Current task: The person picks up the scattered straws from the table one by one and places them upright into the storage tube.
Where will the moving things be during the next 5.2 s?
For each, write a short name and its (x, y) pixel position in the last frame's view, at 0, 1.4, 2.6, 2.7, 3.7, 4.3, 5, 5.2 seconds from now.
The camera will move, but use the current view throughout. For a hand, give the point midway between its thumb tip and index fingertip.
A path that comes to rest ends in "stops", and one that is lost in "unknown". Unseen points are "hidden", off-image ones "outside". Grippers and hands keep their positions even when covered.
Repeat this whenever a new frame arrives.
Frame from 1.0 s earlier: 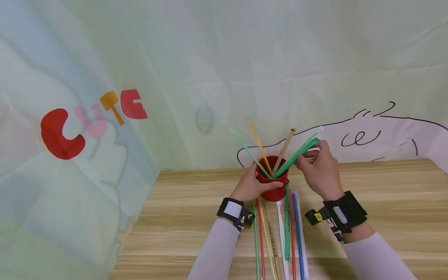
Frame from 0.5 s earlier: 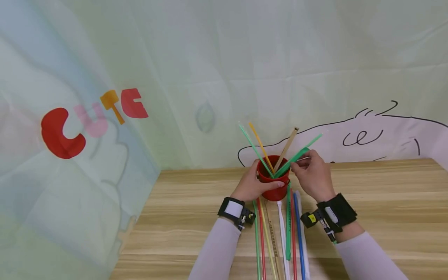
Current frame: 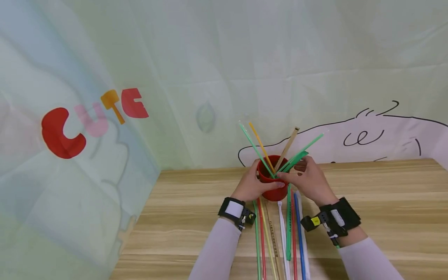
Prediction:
light green straw: (257, 241) (257, 241) (257, 241) (257, 241) (252, 241) (243, 221) (232, 168) (231, 157)
left hand: (267, 171) (264, 172) (246, 177) (243, 182) (244, 209) (231, 187) (215, 151) (213, 143)
right hand: (277, 167) (259, 171) stops

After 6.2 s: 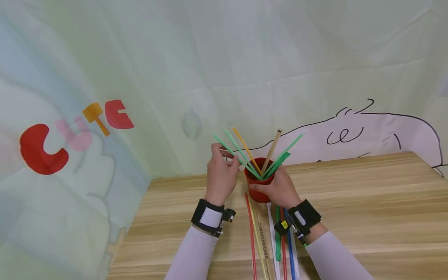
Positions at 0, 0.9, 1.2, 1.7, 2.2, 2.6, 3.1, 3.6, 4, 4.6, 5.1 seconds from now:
white wrapped straw: (295, 254) (295, 254) (295, 254) (295, 254) (295, 254) (295, 254) (295, 254) (295, 254) (295, 254) (281, 233) (283, 221)
left hand: (225, 152) (243, 166) (250, 172) (252, 172) stops
right hand: (245, 174) (246, 173) (248, 172) (249, 172) (253, 173) (253, 174) (262, 175) (276, 200) (277, 207) (277, 207) (284, 195)

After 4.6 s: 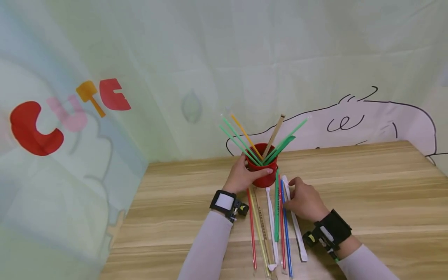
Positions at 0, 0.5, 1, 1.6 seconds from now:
white wrapped straw: (295, 219) (299, 207) (303, 179) (298, 150)
right hand: (277, 193) (284, 182) (300, 161) (302, 138)

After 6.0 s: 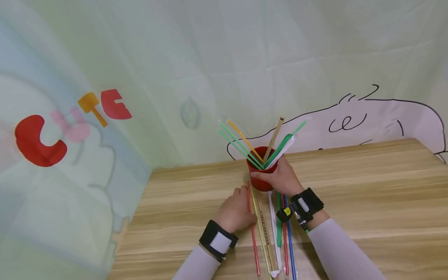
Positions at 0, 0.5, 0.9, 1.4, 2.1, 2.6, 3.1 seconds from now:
red straw: (253, 229) (242, 222) (229, 200) (212, 161) (226, 137) (233, 151) (238, 155)
left hand: (241, 201) (232, 195) (213, 178) (193, 147) (211, 131) (222, 147) (234, 156)

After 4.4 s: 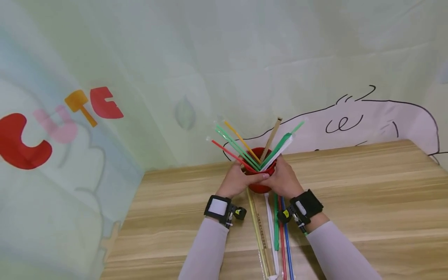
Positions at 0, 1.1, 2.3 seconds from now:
blue straw: (287, 237) (287, 237) (298, 220)
right hand: (251, 164) (272, 179) (285, 183)

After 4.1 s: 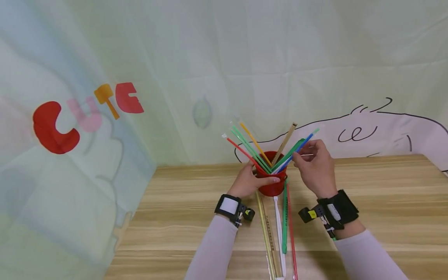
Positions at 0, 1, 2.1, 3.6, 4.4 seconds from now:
pale yellow straw: (265, 236) (265, 236) (265, 236) (213, 163) (239, 143)
left hand: (264, 167) (259, 166) (246, 190) (193, 145) (223, 135)
right hand: (289, 150) (257, 165) stops

